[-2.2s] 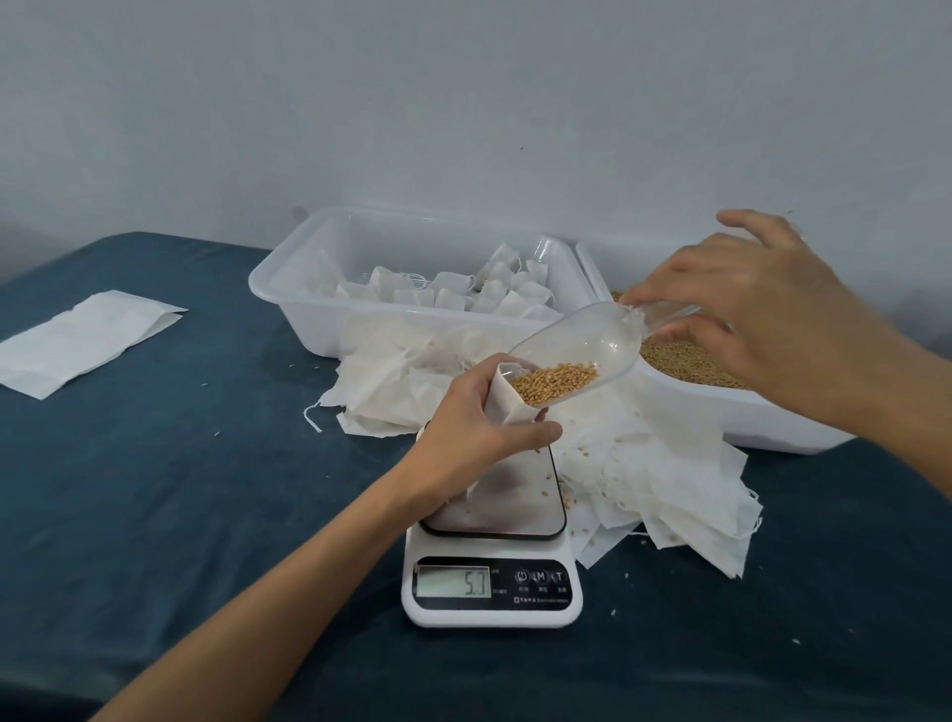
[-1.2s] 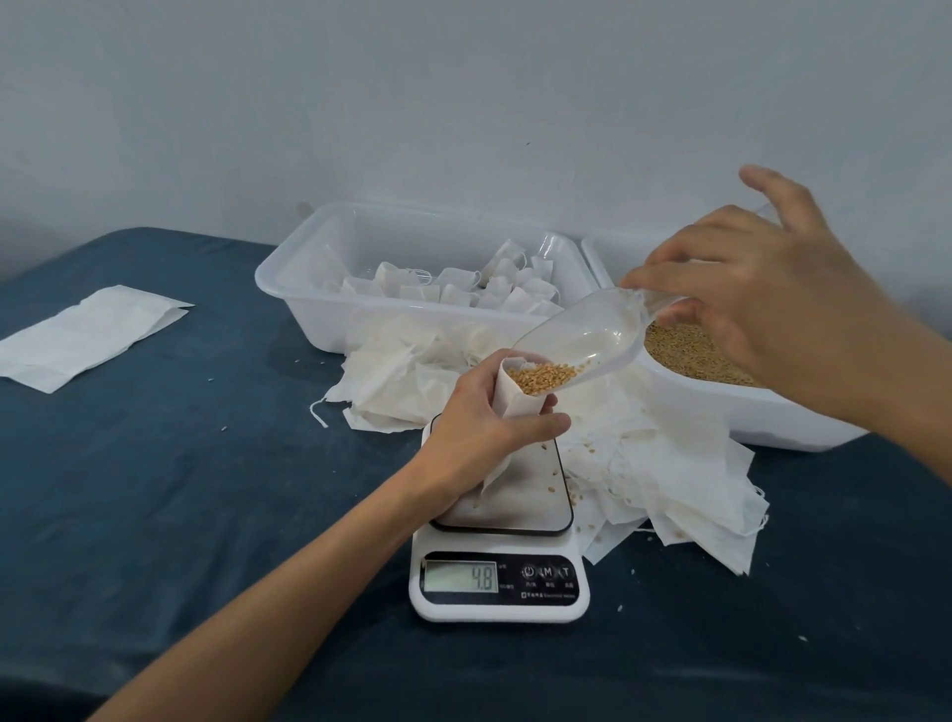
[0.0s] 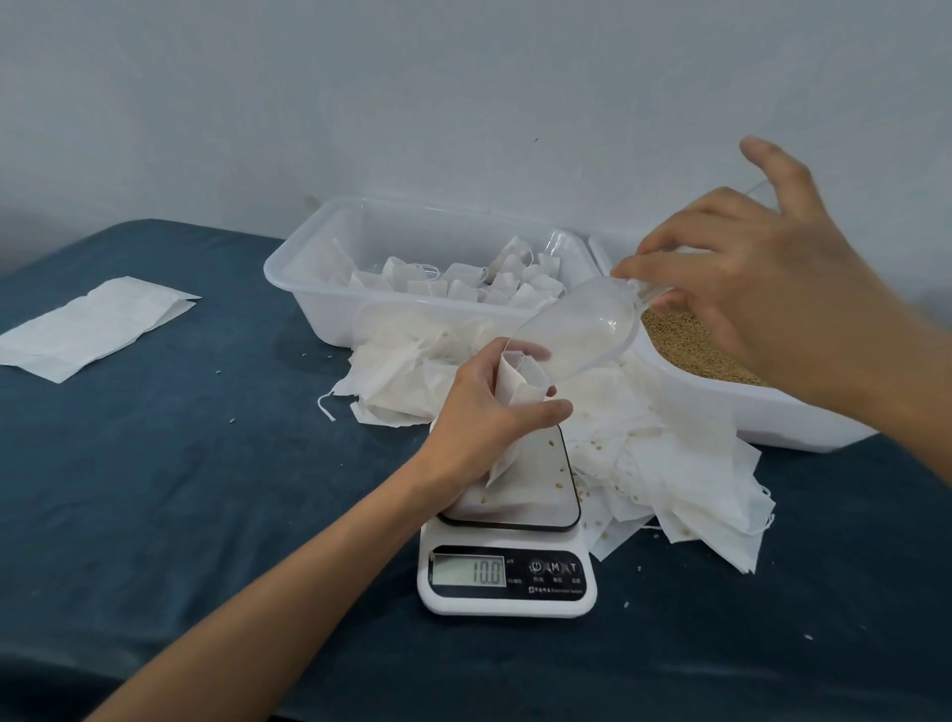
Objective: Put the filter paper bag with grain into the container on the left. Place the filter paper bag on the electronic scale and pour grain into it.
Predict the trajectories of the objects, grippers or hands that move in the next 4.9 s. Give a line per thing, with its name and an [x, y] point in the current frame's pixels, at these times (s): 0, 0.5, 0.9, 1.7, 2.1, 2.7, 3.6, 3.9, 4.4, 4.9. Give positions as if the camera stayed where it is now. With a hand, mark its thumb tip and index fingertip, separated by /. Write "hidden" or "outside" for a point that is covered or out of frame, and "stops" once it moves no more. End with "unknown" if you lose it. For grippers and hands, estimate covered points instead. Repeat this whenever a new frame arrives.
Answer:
clear plastic scoop: [602, 316] [574, 306] [584, 294] [698, 363] [691, 361] [691, 361] [708, 358] stops
white filter paper bag: [515, 397] [506, 393] [505, 395] [434, 258] [376, 213] [369, 261] hidden hidden hidden hidden
white filter paper bag: hidden hidden hidden hidden hidden hidden hidden [499, 377] [512, 372] [518, 369]
left hand: [571, 408]/[550, 359] [560, 400]/[533, 355] [554, 399]/[528, 351] [449, 238]/[472, 271] [375, 186]/[396, 217] [350, 238]/[362, 251] [486, 395]/[480, 394] [480, 367]/[476, 372] [491, 370]/[500, 366] [491, 342]/[489, 357]
right hand: [683, 283]/[640, 264] [660, 259]/[604, 248] [668, 267]/[635, 243] [717, 382]/[724, 367] [712, 385]/[720, 370] [711, 378]/[721, 372] [559, 383]/[551, 379] [548, 391]/[539, 386] [549, 387]/[542, 383] [572, 365]/[565, 369]

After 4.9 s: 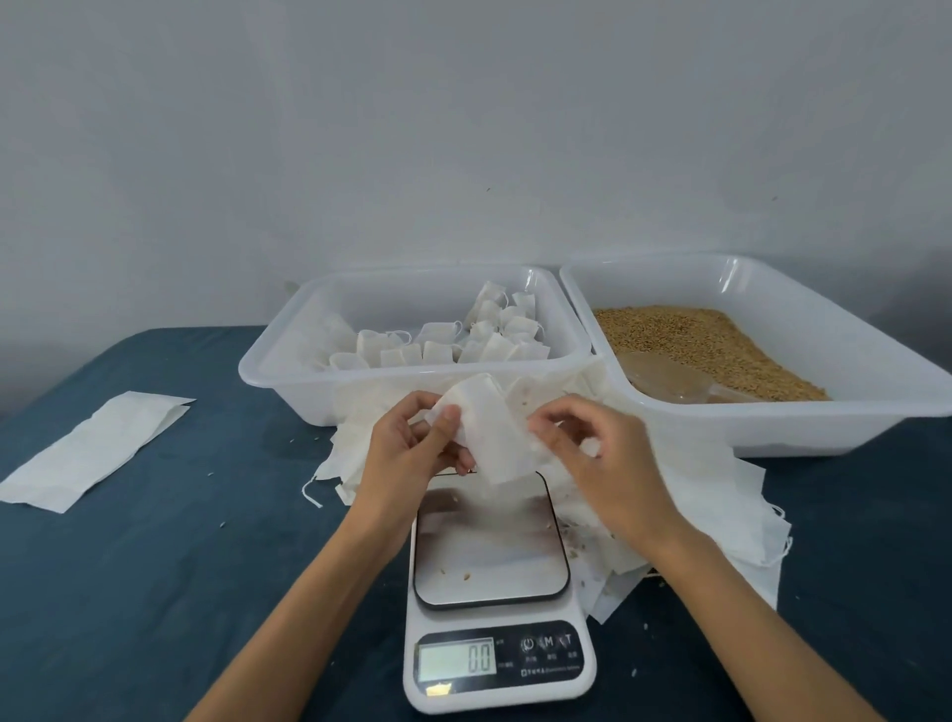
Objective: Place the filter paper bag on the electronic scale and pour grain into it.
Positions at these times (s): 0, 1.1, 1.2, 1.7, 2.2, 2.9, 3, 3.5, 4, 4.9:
white filter paper bag: [488, 429] [533, 410] [535, 415] [544, 437] [515, 429] [539, 449] [546, 448] [511, 430] [539, 416] [532, 463]
left hand: [454, 407]/[458, 421] [489, 399]/[507, 417] [497, 402]/[498, 435] [540, 443]/[550, 446] [512, 423]/[509, 429] [529, 437]/[526, 418] [535, 432]/[531, 417] [516, 426]/[518, 415] [501, 413]/[514, 418] [553, 488]/[545, 438]
right hand: [535, 419]/[531, 423] [573, 414]/[581, 420] [570, 421]/[594, 420] [526, 431]/[524, 441] [547, 439]/[534, 437] [557, 434]/[552, 432] [568, 428]/[553, 428] [565, 434]/[557, 425] [578, 407]/[584, 433] [559, 396]/[574, 453]

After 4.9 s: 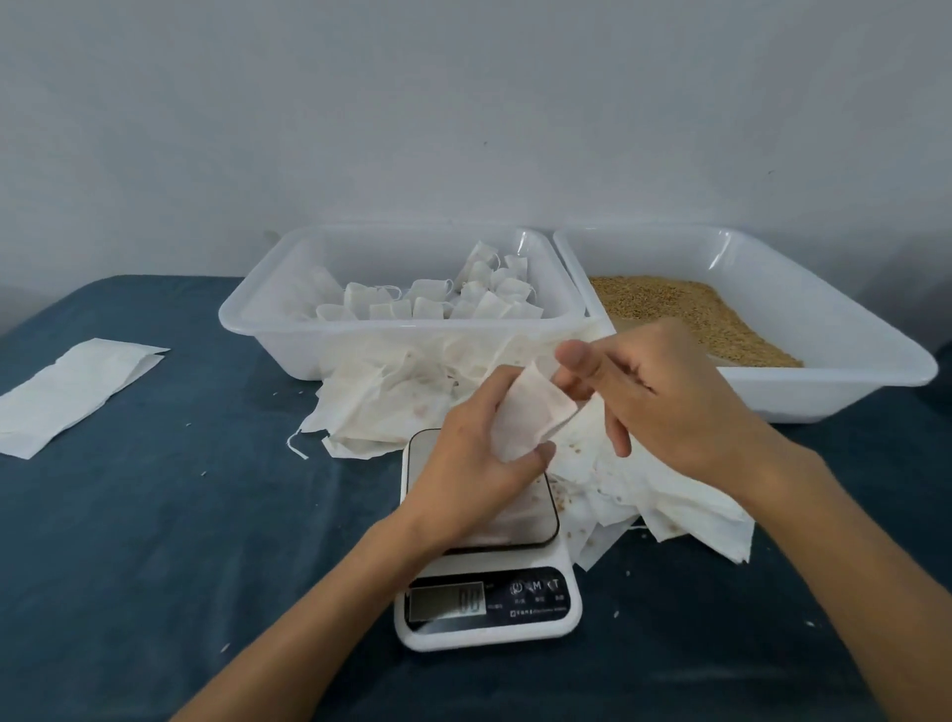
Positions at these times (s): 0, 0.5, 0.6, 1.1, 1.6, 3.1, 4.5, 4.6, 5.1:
clear plastic scoop: [632, 326] [632, 326] [632, 326] [683, 326] [687, 347] [580, 334] [561, 336] stops
white filter paper bag: [528, 415] [496, 430] [486, 421] stops
left hand: [546, 441]/[541, 392] [529, 440]/[531, 393] [523, 424]/[521, 382] [524, 424]/[512, 373] [523, 428]/[511, 375] [521, 425]/[511, 388] [529, 426]/[515, 378] [530, 425]/[513, 374] [531, 425]/[513, 367]
right hand: [566, 341]/[571, 405] [648, 287]/[659, 292] [683, 359]/[694, 337] [719, 348]/[736, 350] [723, 340]/[699, 334] [638, 331]/[602, 304] [633, 314]/[596, 292] stops

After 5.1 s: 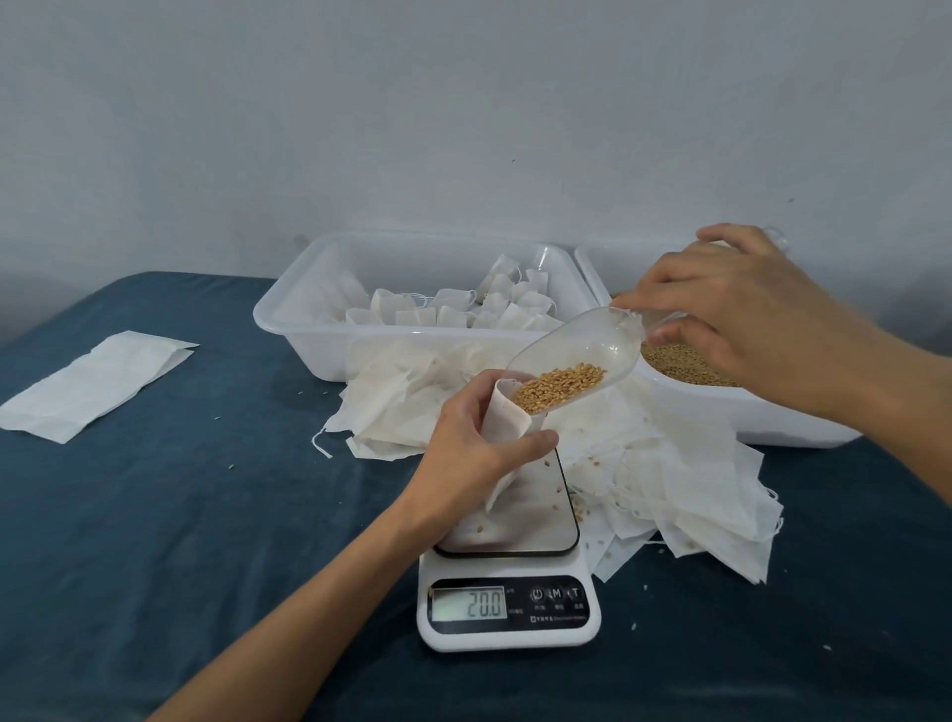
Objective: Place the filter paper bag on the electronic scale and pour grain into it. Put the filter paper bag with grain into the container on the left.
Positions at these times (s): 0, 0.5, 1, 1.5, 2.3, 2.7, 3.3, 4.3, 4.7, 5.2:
clear plastic scoop: [598, 348] [598, 347] [598, 345] [598, 344] [601, 351] [706, 298] [707, 374] stops
white filter paper bag: [506, 429] [506, 429] [506, 427] [506, 427] [506, 428] [502, 432] [483, 312] [424, 300] stops
left hand: [557, 434]/[541, 378] [556, 437]/[540, 382] [556, 438]/[539, 385] [552, 438]/[538, 386] [548, 432]/[536, 385] [502, 394]/[528, 393] [476, 280]/[485, 306] [417, 296]/[411, 295] [527, 391]/[527, 394] [573, 388]/[571, 385]
right hand: [660, 332]/[622, 309] [661, 328]/[624, 310] [661, 325]/[623, 305] [660, 324]/[625, 303] [654, 337]/[625, 313] [731, 336]/[741, 312] [659, 302]/[658, 303] [605, 324]/[596, 331] [616, 323]/[603, 329] [623, 317]/[610, 323]

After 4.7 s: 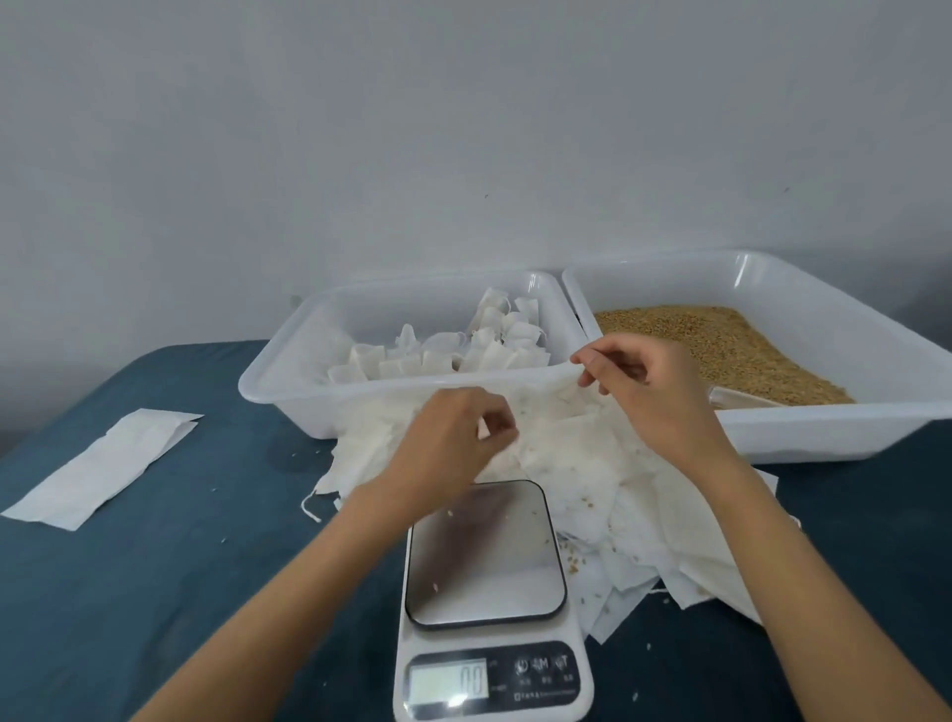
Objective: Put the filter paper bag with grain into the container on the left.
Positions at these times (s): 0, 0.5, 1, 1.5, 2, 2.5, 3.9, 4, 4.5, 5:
white filter paper bag: hidden [555, 413] [487, 430] [475, 446] [529, 403] [515, 427] [503, 402] [500, 402] [503, 398] [509, 417]
left hand: [508, 432]/[508, 436] [556, 424]/[554, 421] [468, 440]/[467, 427] [468, 465]/[465, 460] [521, 423]/[511, 437] [512, 426]/[507, 434] [464, 410]/[476, 398] [461, 406]/[476, 395] [462, 403]/[469, 382] [483, 406]/[473, 378]
right hand: [586, 354]/[573, 361] [592, 348]/[580, 355] [485, 462]/[476, 452] [504, 441]/[512, 452] [522, 403]/[537, 393] [517, 407]/[528, 401] [539, 388]/[551, 392] [536, 387]/[543, 391] [532, 383]/[543, 403] [533, 385]/[559, 430]

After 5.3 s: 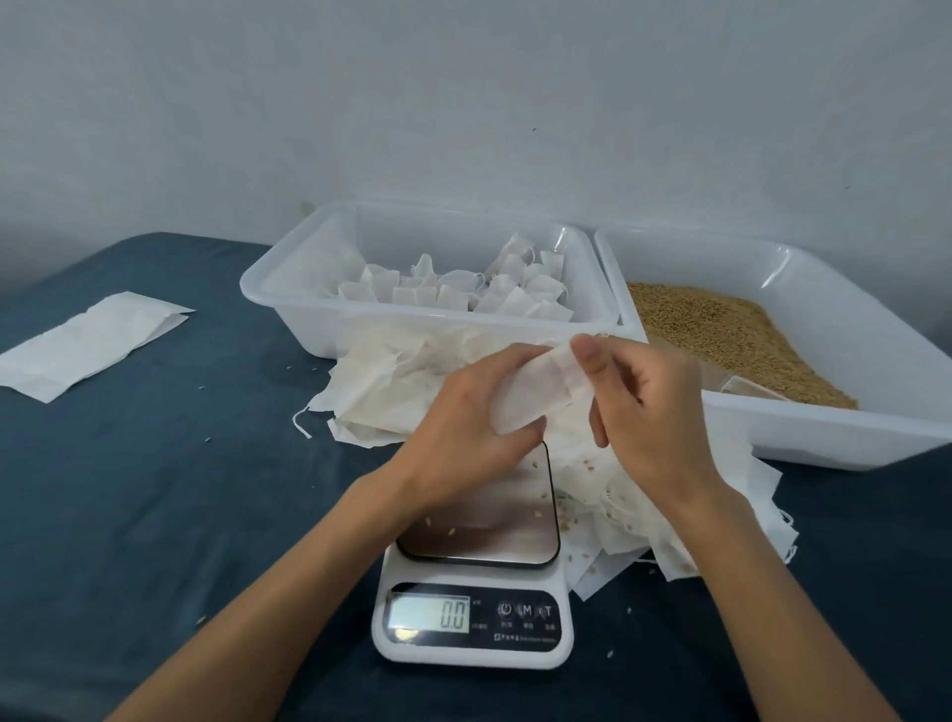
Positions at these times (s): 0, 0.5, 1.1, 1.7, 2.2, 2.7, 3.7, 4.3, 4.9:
clear plastic scoop: [714, 380] [714, 380] [728, 345] [713, 358] [731, 344] [728, 317] [594, 349] [595, 347] [591, 340]
white filter paper bag: [535, 390] [509, 431] [488, 424] [486, 422] stops
left hand: [532, 420]/[550, 356] [555, 445]/[551, 411] [539, 429]/[543, 388] [540, 427]/[541, 389] [535, 424]/[533, 382] [532, 418]/[531, 381] [540, 427]/[538, 382] [542, 424]/[536, 380] [542, 424]/[530, 379]
right hand: [582, 331]/[583, 396] [712, 295]/[720, 296] [778, 384]/[795, 358] [782, 380]/[751, 366] [815, 356]/[809, 346] [785, 349]/[791, 331] [694, 323]/[664, 290] [700, 306]/[667, 286] [698, 297]/[669, 276]

